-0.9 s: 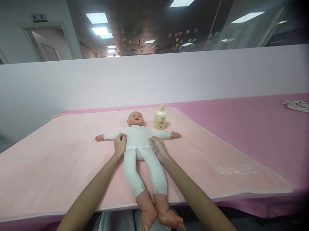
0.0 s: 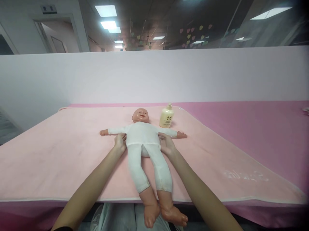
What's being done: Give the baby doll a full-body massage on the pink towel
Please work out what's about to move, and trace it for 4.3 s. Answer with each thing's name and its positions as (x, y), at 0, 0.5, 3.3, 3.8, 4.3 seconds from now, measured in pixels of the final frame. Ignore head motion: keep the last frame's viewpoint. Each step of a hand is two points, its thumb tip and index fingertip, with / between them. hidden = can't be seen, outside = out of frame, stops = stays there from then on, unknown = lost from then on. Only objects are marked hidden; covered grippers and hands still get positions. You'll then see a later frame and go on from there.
left hand: (125, 134)/(125, 133) (106, 128)/(105, 127) (130, 134)/(123, 131) (144, 172)/(144, 165) (141, 147)/(136, 130)
right hand: (157, 134)/(156, 132) (175, 129)/(174, 128) (161, 129)/(161, 120) (162, 130)/(163, 121) (160, 131)/(158, 123)

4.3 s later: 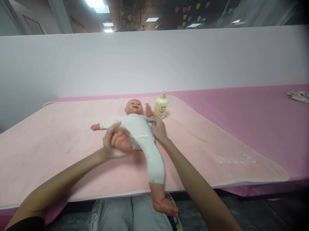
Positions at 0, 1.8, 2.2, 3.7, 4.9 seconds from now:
right hand: (154, 122)/(152, 114) (151, 123)/(150, 113) (151, 123)/(151, 114) (153, 122)/(156, 119) (148, 115)/(147, 118)

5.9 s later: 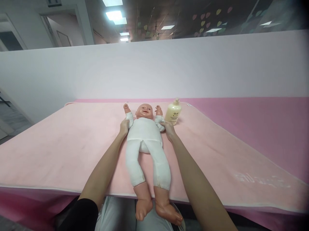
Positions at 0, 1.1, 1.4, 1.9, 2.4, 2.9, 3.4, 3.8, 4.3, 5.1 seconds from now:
left hand: (129, 120)/(131, 122) (130, 119)/(130, 124) (130, 119)/(130, 125) (130, 125)/(129, 120) (130, 119)/(128, 125) (131, 123)/(131, 119) (130, 124)/(131, 122) (130, 120)/(129, 126) (131, 128)/(131, 123) (131, 125)/(131, 122)

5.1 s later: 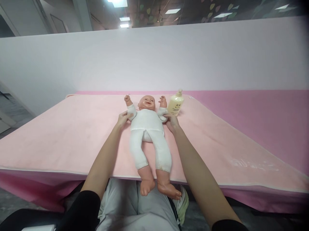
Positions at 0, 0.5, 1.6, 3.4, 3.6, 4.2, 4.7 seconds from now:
left hand: (134, 116)/(133, 113) (133, 112)/(132, 116) (133, 117)/(133, 113) (117, 121)/(111, 114) (136, 145)/(142, 140) (154, 202)/(166, 185) (135, 138)/(141, 131)
right hand: (163, 115)/(164, 114) (162, 113)/(163, 113) (162, 116)/(162, 114) (171, 116)/(174, 114) (170, 115)/(174, 115) (171, 112)/(175, 111) (158, 118)/(156, 111)

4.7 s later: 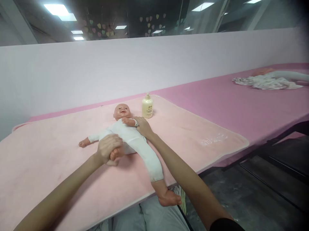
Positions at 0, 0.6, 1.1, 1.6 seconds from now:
baby doll with white cloth body: (127, 137) (130, 136) (128, 135) (132, 131)
left hand: (119, 160)/(123, 149) (123, 160)/(116, 145) (131, 189)/(135, 181) (128, 164)/(122, 146)
right hand: (137, 125)/(133, 120) (142, 122)/(145, 118) (141, 123)/(143, 123) (148, 120)/(150, 116)

